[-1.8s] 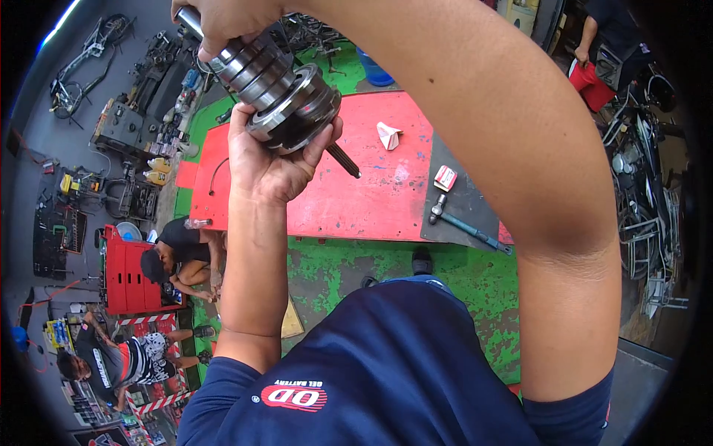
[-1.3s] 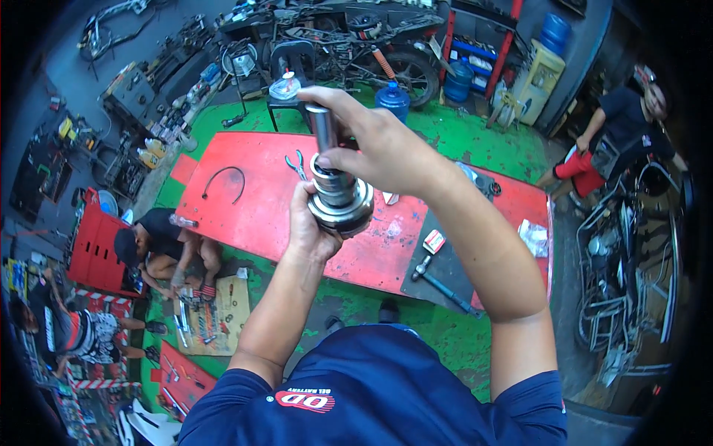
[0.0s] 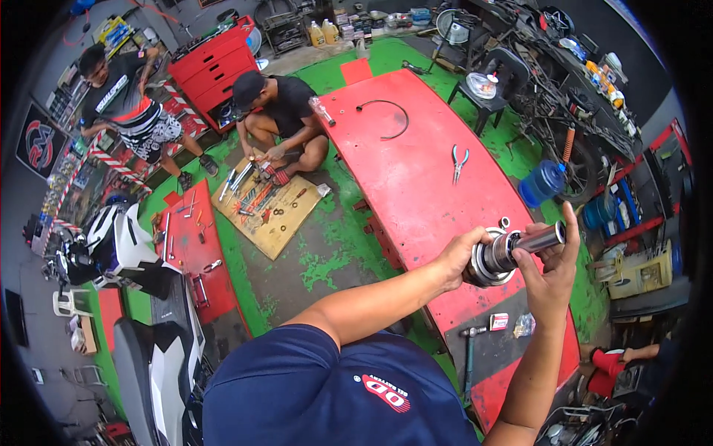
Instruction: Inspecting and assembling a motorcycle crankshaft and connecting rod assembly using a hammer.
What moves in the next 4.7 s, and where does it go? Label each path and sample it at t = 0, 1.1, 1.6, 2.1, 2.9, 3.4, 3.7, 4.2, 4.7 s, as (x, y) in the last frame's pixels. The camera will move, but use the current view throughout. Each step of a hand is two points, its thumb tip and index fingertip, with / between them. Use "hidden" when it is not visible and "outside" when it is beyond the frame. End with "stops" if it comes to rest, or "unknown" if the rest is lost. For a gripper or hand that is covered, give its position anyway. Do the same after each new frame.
steel crankshaft with connecting rod: (486, 259) (476, 255) (472, 254) (475, 259) (468, 264) (461, 247) (480, 235) (527, 230) (463, 244)
ball-peen hammer with teal handle: (470, 359) (468, 356) (491, 344) (549, 300) (560, 349) (485, 351) (477, 347) stops
hollow steel tube: (539, 239) (508, 233) (491, 237) (495, 254) (408, 312) hidden hidden hidden hidden
stack of steel bearings: (505, 249) (485, 247) (479, 247) (483, 255) (475, 262) (468, 235) (488, 210) (541, 184) (483, 206)
left hand: (488, 232)/(500, 244) (467, 227)/(485, 233) (464, 230)/(482, 236) (469, 238)/(484, 242) (465, 244)/(476, 250) (457, 224)/(472, 232) (474, 204)/(494, 218) (528, 189)/(553, 225) (458, 203)/(480, 227)
right hand: (520, 252)/(567, 204) (469, 357)/(483, 361) (486, 350)/(484, 358) (548, 319)/(536, 345) (553, 361)/(531, 375) (482, 356)/(483, 366) (474, 350)/(486, 352) (579, 210)/(581, 170) (475, 225)/(482, 180)

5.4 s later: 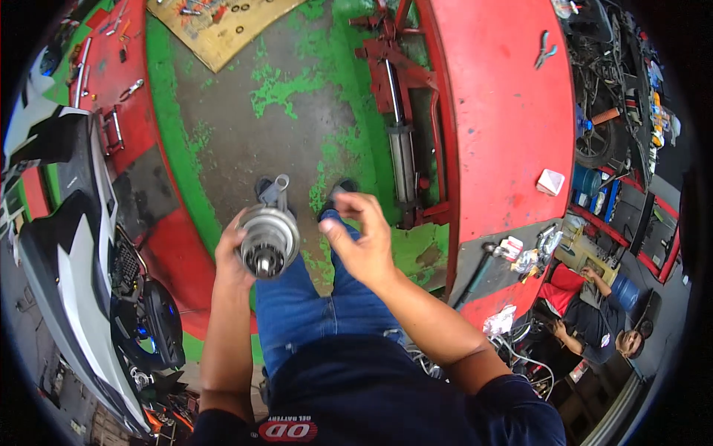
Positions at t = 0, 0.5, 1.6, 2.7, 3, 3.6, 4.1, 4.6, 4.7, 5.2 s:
steel crankshaft with connecting rod: (269, 232) (281, 205) (379, 222) (606, 283) (606, 282) (596, 279) (592, 284) (588, 280) stops
hollow steel tube: hidden hidden (471, 265) (634, 218) (622, 215) (608, 225) (600, 228) (596, 225) stops
stack of steel bearings: (265, 253) (277, 219) (375, 222) (621, 269) (619, 270) (609, 268) (605, 272) (601, 268) stops
left hand: (240, 228)/(262, 207) (262, 203)/(276, 194) (351, 191)/(392, 192) (639, 256)/(631, 255) (640, 257)/(630, 253) (624, 259)/(614, 258) (619, 263)/(612, 262) (617, 261)/(607, 255) stops
right hand: (330, 225)/(342, 198) (409, 191)/(418, 182) (527, 362)/(570, 343) unknown

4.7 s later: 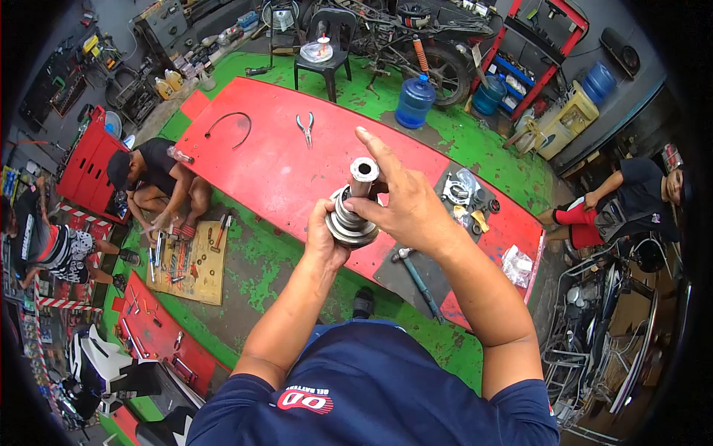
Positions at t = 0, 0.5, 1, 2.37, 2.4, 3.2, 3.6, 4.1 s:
steel crankshaft with connecting rod: (350, 225) (349, 225) (350, 221) (357, 215) (355, 215) (346, 238) (352, 247) (428, 288)
ball-peen hammer with teal handle: (418, 282) (418, 282) (418, 282) (448, 277) (456, 272) (424, 300) (429, 293) (444, 302)
stack of steel bearings: (349, 207) (347, 209) (351, 208) (359, 204) (356, 205) (342, 229) (352, 241) (441, 279)
left hand: (331, 199)/(360, 189) (328, 200)/(358, 190) (327, 204)/(350, 197) (342, 198)/(361, 194) (338, 201)/(357, 195) (323, 219)/(347, 218) (334, 229)/(356, 230) (419, 263)/(435, 269)
right hand: (354, 204)/(364, 127) (350, 213)/(363, 128) (421, 237)/(433, 239) (445, 295)/(444, 317) (457, 290)/(454, 311) (431, 303)/(442, 303) (430, 298)/(441, 288) (435, 301)/(473, 262)

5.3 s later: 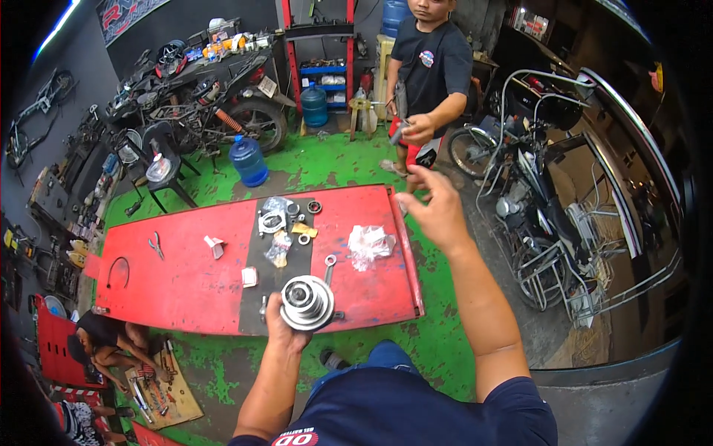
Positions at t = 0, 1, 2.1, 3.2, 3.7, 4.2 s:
steel crankshaft with connecting rod: (306, 304) (277, 310) (207, 315) (204, 311) (205, 306) (211, 293)
ball-peen hammer with teal handle: (336, 317) (336, 317) (336, 317) (223, 277) (205, 286) (218, 271)
hollow steel tube: (399, 133) (277, 259) (195, 301) (190, 295) (191, 292) (199, 271)
stack of steel bearings: (300, 295) (268, 303) (203, 310) (198, 304) (199, 298) (206, 284)
left hand: (282, 290)/(305, 283) (253, 310)/(264, 292) (192, 314)/(202, 299) (189, 310)/(199, 298) (190, 304)/(199, 293) (195, 295)/(207, 285)
right hand: (400, 204)/(411, 175) (283, 274)/(272, 256) (222, 277)/(237, 270) (180, 295)/(196, 299) (172, 295)/(190, 307) (193, 283)/(204, 291)

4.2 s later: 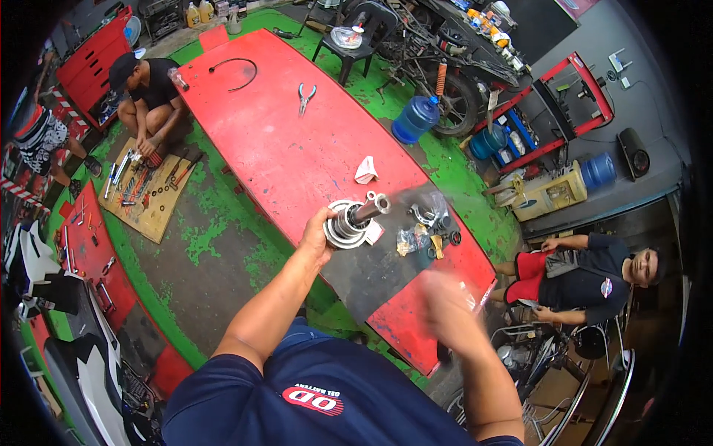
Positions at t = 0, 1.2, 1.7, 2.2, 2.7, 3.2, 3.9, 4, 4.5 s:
steel crankshaft with connecting rod: (345, 226) (335, 244) (317, 249) (305, 260) (346, 283) (354, 294) (345, 277) (349, 265) (385, 250)
ball-peen hammer with teal handle: (439, 268) (404, 270) (404, 270) (404, 270) (404, 270) (404, 270) (384, 291) (396, 289) (431, 272)
hollow steel tube: (371, 209) (329, 147) stops
stack of steel bearings: (354, 219) (356, 245) (387, 245) (376, 258) (379, 257) stops
left hand: (329, 211)/(344, 212) (327, 230)/(329, 232) (307, 235)/(312, 238) (291, 241)/(316, 245) (332, 251)/(358, 264) (344, 259)/(368, 276) (327, 252)/(362, 262) (326, 241)/(364, 248) (371, 215)/(410, 221)
right hand: (454, 288)/(460, 309) (340, 265)/(362, 222) (370, 255)/(384, 236) (366, 270)/(376, 251) (364, 262)/(357, 249) (359, 269)/(351, 260) (382, 296)/(391, 295) (394, 291)/(399, 294) (422, 277)/(421, 262)

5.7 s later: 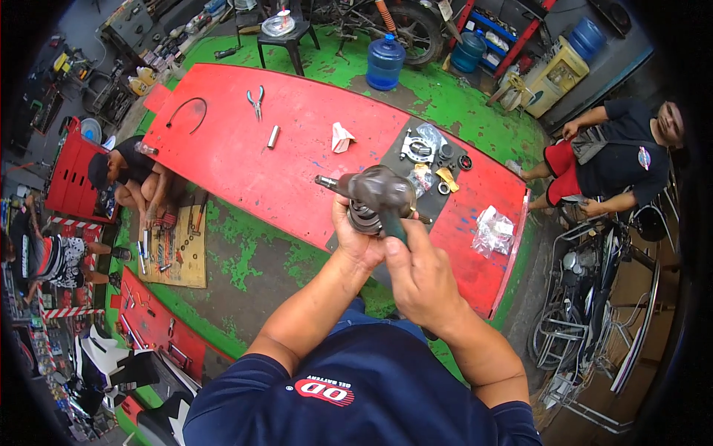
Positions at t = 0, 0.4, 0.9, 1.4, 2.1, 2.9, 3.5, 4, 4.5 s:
steel crankshaft with connecting rod: (365, 215) (365, 215) (365, 214) (368, 213) (351, 218) (384, 281) (530, 371) (572, 354) (600, 254)
ball-peen hammer with teal handle: (397, 234) (393, 229) (389, 227) (392, 225) (449, 221) (409, 262) (422, 267) stops
left hand: (340, 182)/(386, 178) (346, 188)/(388, 180) (342, 187)/(388, 181) (343, 188)/(389, 181) (318, 208)/(355, 199) (365, 255)/(398, 262) (542, 357)/(536, 356) (586, 350)/(582, 336) (604, 259)/(590, 246)
right hand: (391, 242)/(393, 219) (392, 240)/(394, 219) (391, 236)/(392, 219) (394, 233)/(394, 218) (444, 224)/(447, 216) (430, 264)/(424, 260) (547, 362)/(531, 355) (583, 343)/(572, 335) (608, 246)/(598, 242)

